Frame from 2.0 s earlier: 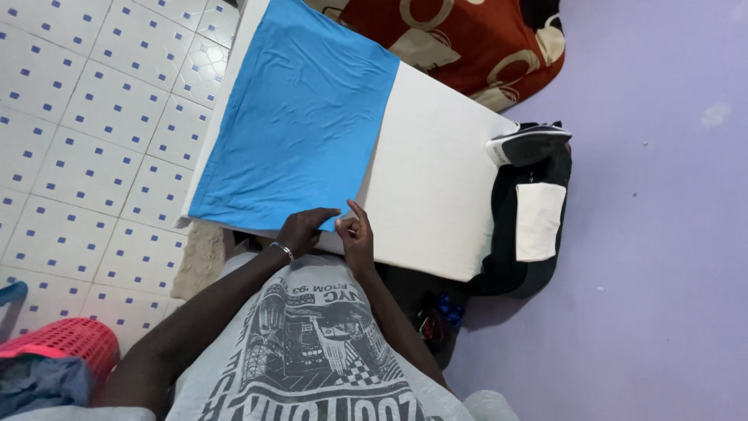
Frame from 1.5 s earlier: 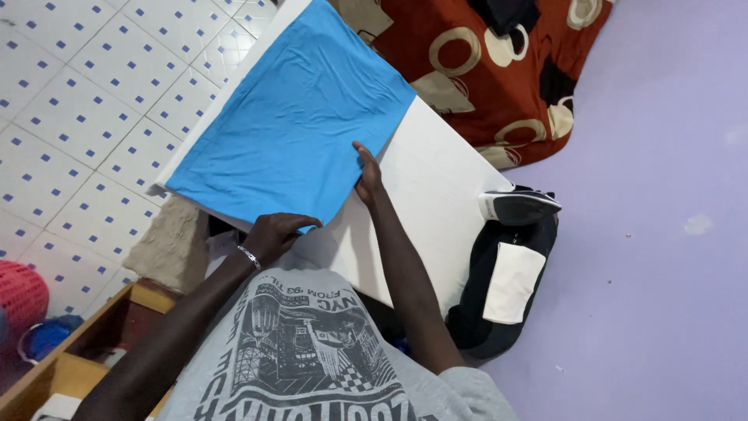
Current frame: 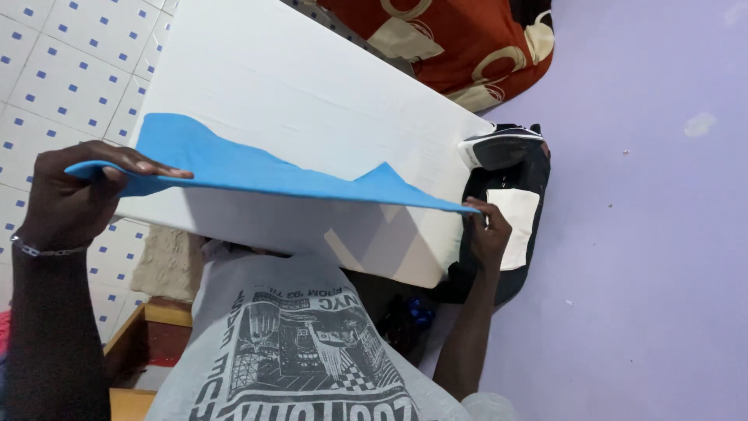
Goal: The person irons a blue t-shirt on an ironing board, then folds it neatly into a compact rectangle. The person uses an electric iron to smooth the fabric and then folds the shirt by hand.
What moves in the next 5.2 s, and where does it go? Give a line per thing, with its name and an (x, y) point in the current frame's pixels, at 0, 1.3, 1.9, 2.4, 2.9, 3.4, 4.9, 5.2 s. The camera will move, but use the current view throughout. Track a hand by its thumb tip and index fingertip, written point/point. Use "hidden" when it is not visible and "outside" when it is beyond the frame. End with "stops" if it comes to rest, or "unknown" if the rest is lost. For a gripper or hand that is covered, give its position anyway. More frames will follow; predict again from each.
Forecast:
blue t-shirt: (275, 175) (283, 174) (286, 178) (295, 183) (292, 187) (294, 195) (289, 190) (289, 190)
left hand: (132, 176)/(148, 177) (194, 70)/(196, 70) (194, 192)/(160, 186) (204, 256)/(173, 256) (206, 274)/(189, 270) (289, 258)/(294, 242) (271, 230)/(254, 193) (260, 218)/(236, 186)
right hand: (471, 207)/(472, 207) (408, 154)/(410, 149) (374, 240)/(391, 243) (343, 284)/(368, 272) (343, 297)/(349, 292) (373, 261)/(394, 263) (308, 243)/(325, 218) (313, 228)/(331, 204)

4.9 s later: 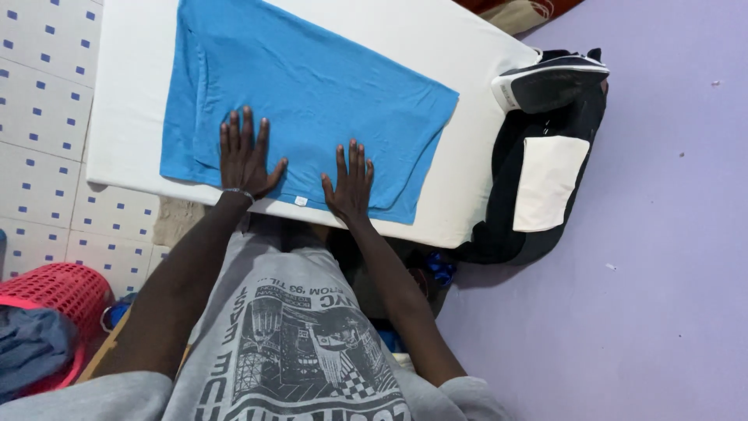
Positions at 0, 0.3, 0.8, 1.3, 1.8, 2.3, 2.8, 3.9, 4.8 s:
left hand: (283, 160)/(262, 117) (270, 145)/(241, 108) (229, 114)/(195, 76) (287, 100)/(285, 61) (291, 86)/(297, 51) (218, 18)/outside (276, 63)/(278, 27) (367, 178)/(380, 143) (357, 238)/(378, 213)
right hand: (324, 174)/(341, 147) (328, 158)/(348, 130) (366, 147)/(394, 132) (317, 107)/(334, 77) (323, 90)/(335, 60) (376, 84)/(400, 66) (407, 100)/(436, 90) (397, 155)/(421, 136) (381, 216)/(400, 200)

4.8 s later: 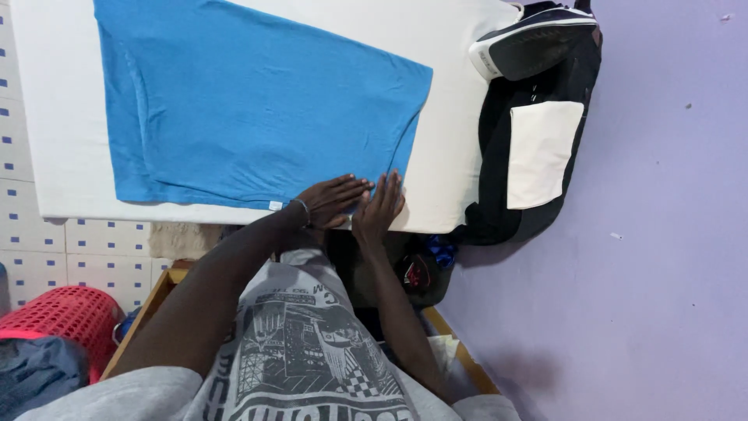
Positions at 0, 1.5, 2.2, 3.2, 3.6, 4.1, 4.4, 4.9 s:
blue t-shirt: (259, 111) (259, 111) (259, 111) (290, 88) (284, 91) (276, 96) (275, 89) (283, 110)
left hand: (345, 219)/(364, 190) (200, 151)/(164, 120) (195, 189)/(163, 161) outside outside outside outside (100, 20)/(108, 15)
right hand: (364, 192)/(382, 173) (343, 194)/(354, 167) (356, 204)/(359, 182) (427, 65)/(430, 49) (429, 53)/(430, 37) (429, 52)/(432, 47) (439, 54)/(440, 47) (458, 100)/(460, 97)

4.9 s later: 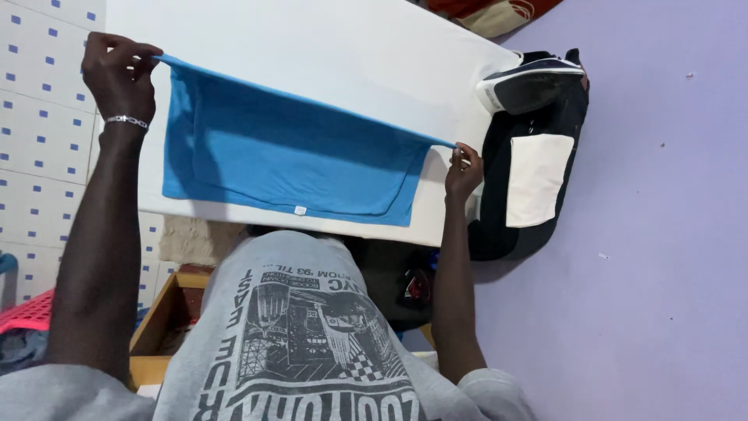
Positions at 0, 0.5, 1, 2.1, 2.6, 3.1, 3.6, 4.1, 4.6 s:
blue t-shirt: (298, 146) (310, 170) (312, 182) (307, 190) (300, 188) (293, 190) (290, 178) (285, 144) (288, 143)
left hand: (145, 59)/(153, 56) (158, 165)/(169, 153) (176, 205)/(183, 194) (214, 178)/(211, 165) (273, 161)/(270, 145) (250, 173)/(240, 152) (202, 167)/(190, 149) (196, 107)/(168, 92) (169, 123)/(155, 135)
right hand: (456, 148)/(458, 145) (446, 214)/(447, 207) (422, 234)/(431, 228) (414, 212)/(425, 201) (382, 179)/(381, 170) (388, 192)/(393, 182) (409, 191)/(413, 183) (421, 142)/(423, 139) (407, 165)/(417, 160)

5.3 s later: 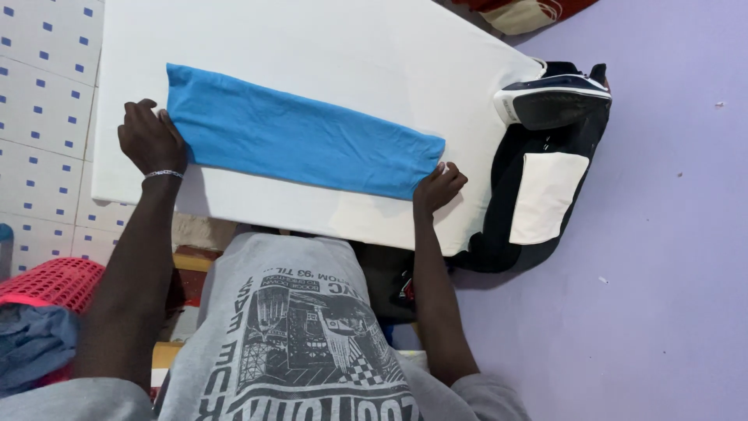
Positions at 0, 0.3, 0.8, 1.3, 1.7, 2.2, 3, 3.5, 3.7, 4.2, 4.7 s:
blue t-shirt: (304, 137) (289, 133) stops
left hand: (162, 115)/(155, 111) (271, 128)/(274, 95) (213, 98)/(181, 63) (223, 111)/(214, 74) (249, 131)/(234, 90) (246, 132)/(250, 97) (290, 142)/(288, 104) (328, 161)/(324, 118) (358, 167)/(364, 131) (375, 181)/(388, 142) (381, 191)/(399, 149)
right hand: (443, 162)/(447, 165) (337, 139)/(345, 116) (299, 137)/(304, 106) (299, 137)/(304, 106) (273, 137)/(281, 106) (262, 142)/(272, 109) (306, 142)/(322, 118) (353, 150)/(373, 128) (375, 152)/(395, 133) (417, 137)/(421, 135) (427, 150)/(435, 150)

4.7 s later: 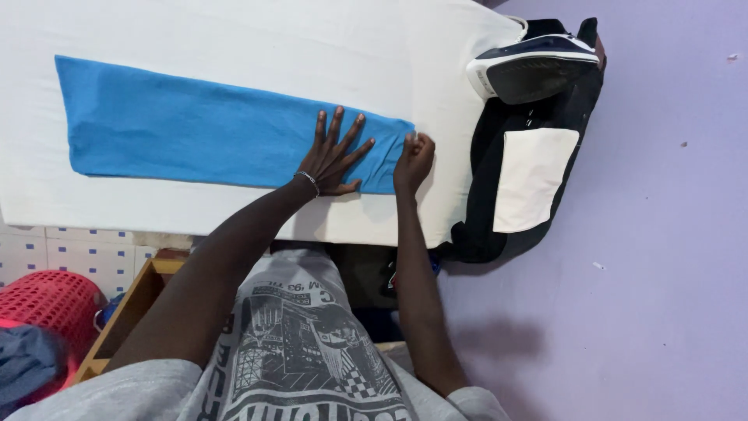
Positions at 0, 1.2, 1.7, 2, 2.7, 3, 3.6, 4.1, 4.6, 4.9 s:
left hand: (360, 185)/(374, 139) (377, 178)/(388, 137) (340, 163)/(342, 123) (327, 157)/(331, 118) (146, 99)/(117, 60) (208, 124)/(173, 81) (340, 198)/(362, 172) (361, 216)/(386, 192) (378, 225)/(390, 199) (346, 191)/(356, 157)
right hand: (407, 136)/(416, 135) (386, 150)/(394, 128) (374, 141)/(397, 120) (344, 145)/(359, 118) (355, 151)/(373, 125) (382, 161)/(399, 145) (398, 196)/(399, 195) (399, 194)/(402, 195) (378, 171)/(383, 150) (361, 171)/(379, 147)

